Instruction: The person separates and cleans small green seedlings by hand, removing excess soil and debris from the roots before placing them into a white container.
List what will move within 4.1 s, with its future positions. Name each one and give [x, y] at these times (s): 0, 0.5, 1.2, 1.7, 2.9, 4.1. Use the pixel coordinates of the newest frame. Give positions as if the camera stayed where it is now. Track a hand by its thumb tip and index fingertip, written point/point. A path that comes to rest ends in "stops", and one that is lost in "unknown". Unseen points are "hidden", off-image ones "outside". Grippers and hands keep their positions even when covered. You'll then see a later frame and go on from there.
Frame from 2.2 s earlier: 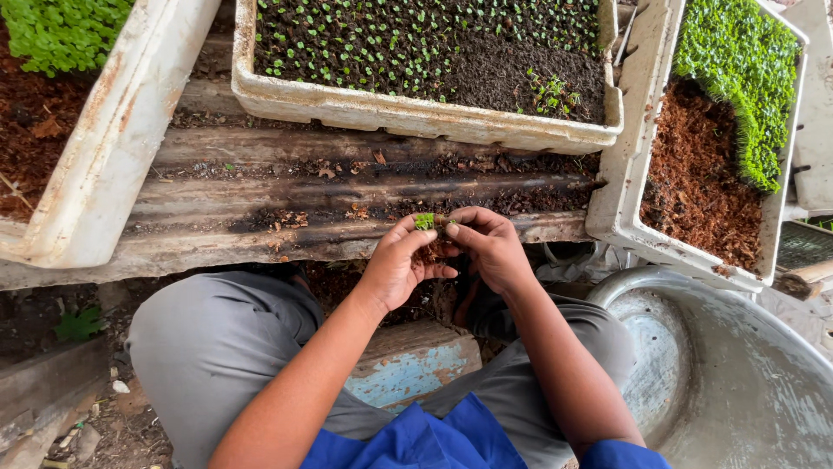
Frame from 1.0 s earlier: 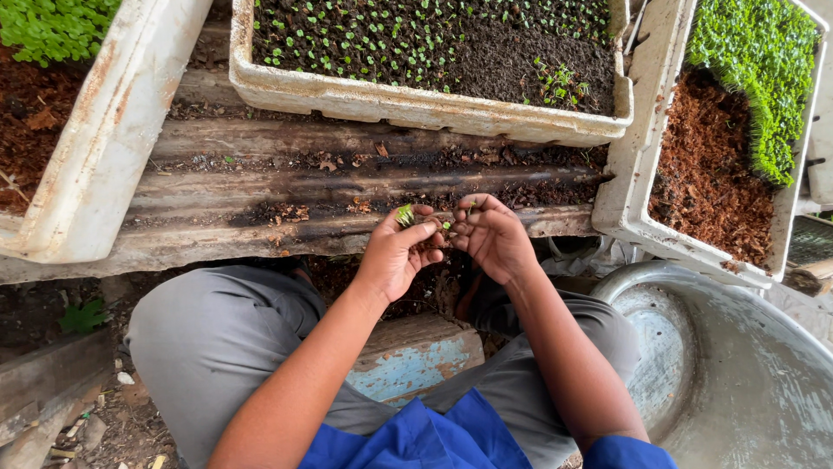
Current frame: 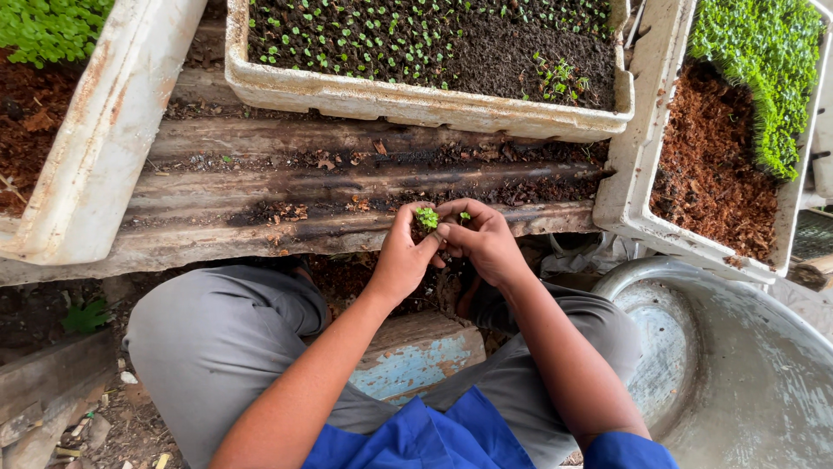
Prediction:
small bunch of green seedlings: [465, 216] [470, 211] [467, 218] [474, 209] [478, 205] [462, 214]
left hand: [446, 228]/[437, 209] [433, 225]/[430, 211] [433, 228]/[419, 208] [441, 230]/[435, 210] [435, 228]/[425, 210] [438, 227]/[431, 214]
right hand: [441, 229]/[439, 213] [447, 216]/[447, 212] [434, 238]/[439, 220] [451, 216]/[452, 211] [472, 208]/[469, 207] [442, 217]/[440, 214]

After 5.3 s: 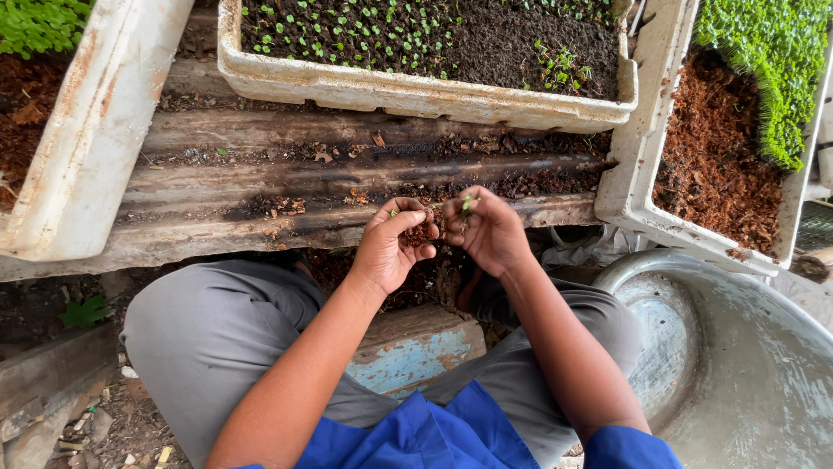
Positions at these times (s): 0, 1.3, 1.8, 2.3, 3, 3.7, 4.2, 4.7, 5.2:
seedling clump with soil: [414, 227] [421, 220] [425, 219] [423, 219] [425, 214] [425, 217] [419, 222] [417, 218] [427, 213]
small bunch of green seedlings: [466, 205] [468, 209] [460, 215] [471, 207] [484, 199] [461, 212] [470, 209] [470, 209] [624, 65]
left hand: [424, 216]/[419, 209] [437, 229]/[420, 195] [436, 229]/[424, 197] [429, 217]/[426, 201] [429, 222]/[427, 198] [435, 226]/[430, 197] [423, 209]/[423, 201] [436, 225]/[430, 205] [440, 222]/[440, 203]
right hand: [469, 202]/[462, 199] [440, 219]/[441, 206] [431, 230]/[435, 209] [444, 211]/[448, 205] [464, 202]/[466, 199] [432, 220]/[436, 208] [443, 214]/[445, 208] [443, 213]/[443, 207] [605, 79]/[602, 74]

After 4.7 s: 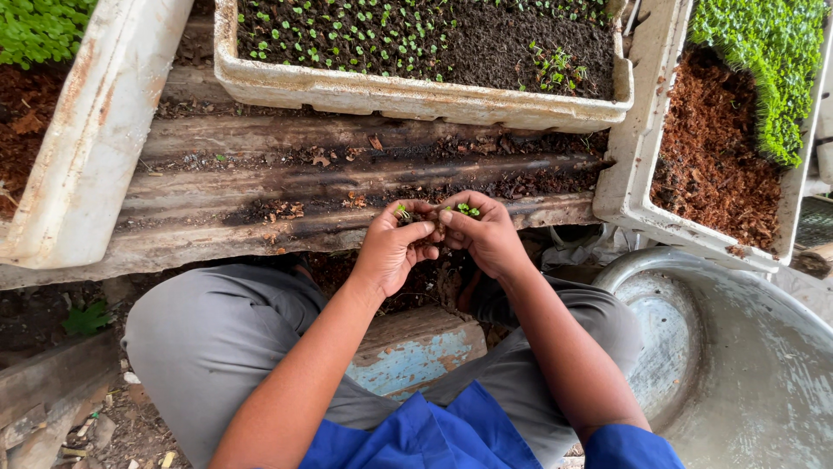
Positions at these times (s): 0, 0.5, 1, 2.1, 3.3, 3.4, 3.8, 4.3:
seedling clump with soil: [415, 220] [425, 214] [432, 217] [436, 222] [423, 226] stops
small bunch of green seedlings: [467, 210] [618, 65] [582, 65] stops
right hand: [441, 214]/[441, 209] [599, 79]/[597, 74] [525, 167]/[520, 152] [445, 218]/[447, 215] [445, 217]/[438, 205] [438, 223]/[436, 211] [446, 215]/[446, 211] [455, 209]/[455, 207]

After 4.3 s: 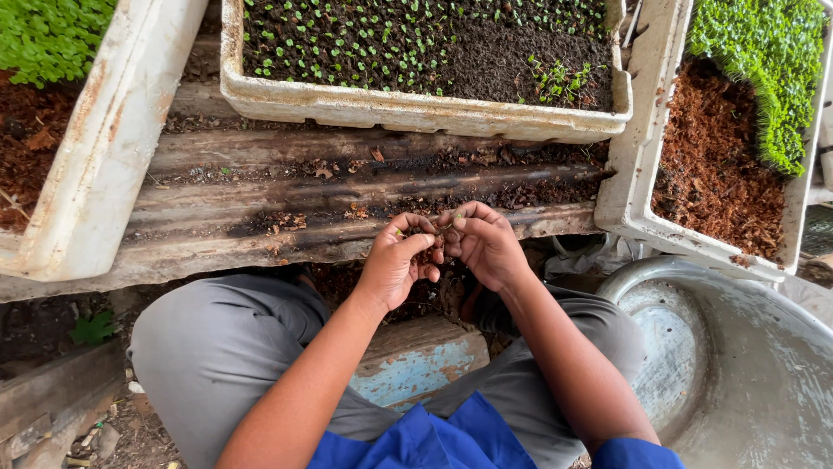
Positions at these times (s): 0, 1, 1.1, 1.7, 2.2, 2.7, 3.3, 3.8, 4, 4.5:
left hand: [433, 238]/[430, 229] [446, 242]/[447, 216] [445, 246]/[446, 221] [426, 236]/[423, 228] [429, 236]/[427, 226] [455, 262]/[455, 267] [461, 260]/[450, 265] [401, 274]/[398, 271] [387, 263]/[412, 280] [369, 256]/[396, 271]
right hand: [455, 221]/[455, 218] [437, 234]/[440, 222] [437, 234]/[438, 222] [445, 232]/[441, 225] [446, 230]/[445, 226] [560, 147]/[556, 152] [611, 44]/[619, 44] [428, 290]/[411, 273] [404, 307]/[395, 277] [418, 285]/[416, 270]

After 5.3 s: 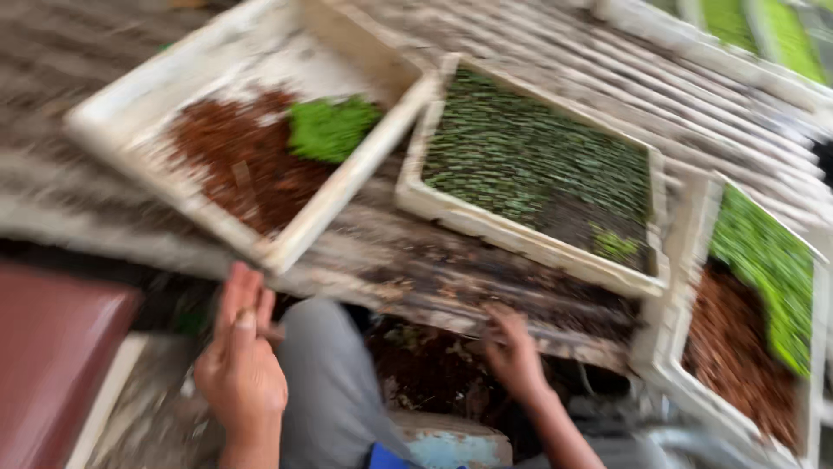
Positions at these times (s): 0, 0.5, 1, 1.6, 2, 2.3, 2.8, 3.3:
thin wooden stick: [245, 185] [245, 185] [248, 163] [486, 217] [654, 256] [828, 296] hidden hidden
left hand: [257, 314]/[241, 293] [275, 420]/[258, 425] [281, 413]/[270, 428] [285, 413]/[283, 416] unknown
right hand: [483, 335]/[479, 311] [248, 201]/[268, 199] [239, 175]/[248, 184] [565, 121]/[560, 121] outside [783, 313]/[780, 323] [665, 270]/[673, 283] [658, 284]/[651, 296]

